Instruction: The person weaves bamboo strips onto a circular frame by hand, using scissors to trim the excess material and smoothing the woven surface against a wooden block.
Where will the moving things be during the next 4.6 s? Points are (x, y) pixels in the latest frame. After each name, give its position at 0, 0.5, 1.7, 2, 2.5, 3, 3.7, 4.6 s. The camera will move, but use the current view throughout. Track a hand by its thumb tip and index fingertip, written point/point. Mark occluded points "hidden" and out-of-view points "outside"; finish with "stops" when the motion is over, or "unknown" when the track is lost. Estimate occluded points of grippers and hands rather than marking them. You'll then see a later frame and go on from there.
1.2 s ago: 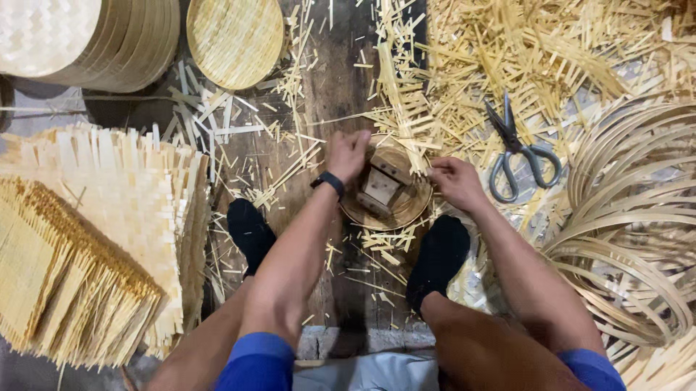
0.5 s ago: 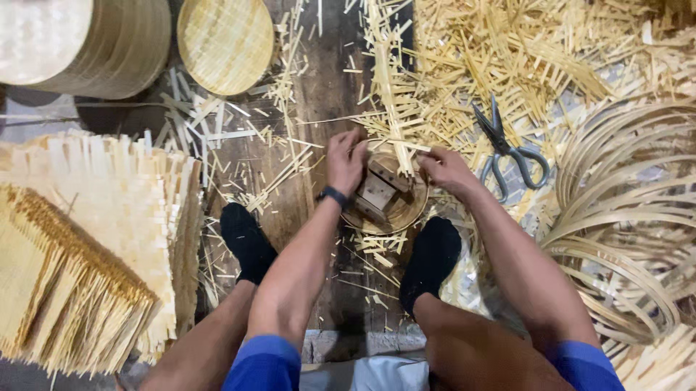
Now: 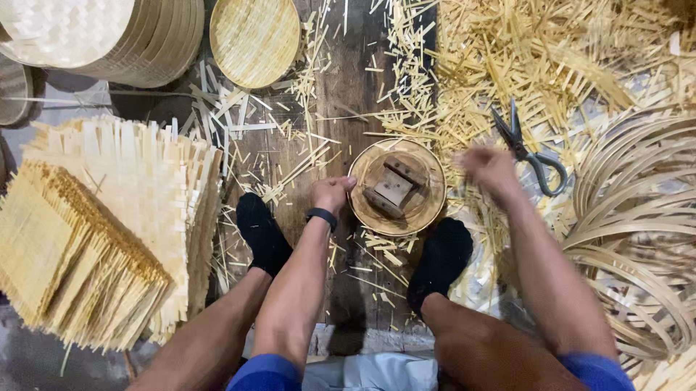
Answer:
round wooden block with handle: (396, 187) (398, 179) (417, 173) (464, 190) (465, 190) (400, 162) (419, 150) (407, 150)
round woven bamboo tray: (396, 188) (399, 179) (406, 161) (363, 194) hidden hidden hidden hidden
square yellow woven bamboo mat: (38, 239) (38, 239) (38, 239) (38, 239) (38, 239) (38, 239) (29, 234) (95, 183)
left hand: (353, 181)/(349, 180) (380, 213)/(385, 210) (374, 161)/(380, 153) (327, 204)/(323, 204) (416, 148)/(413, 151) (191, 161)/(134, 148) (86, 270)/(18, 254) (140, 205)/(129, 188)
right hand: (460, 164)/(467, 156) (434, 203)/(432, 209) (414, 195)/(431, 182) (479, 205)/(489, 205) (491, 206)/(483, 183) (436, 175)/(425, 170) (455, 178)/(443, 185) (448, 180)/(437, 187)

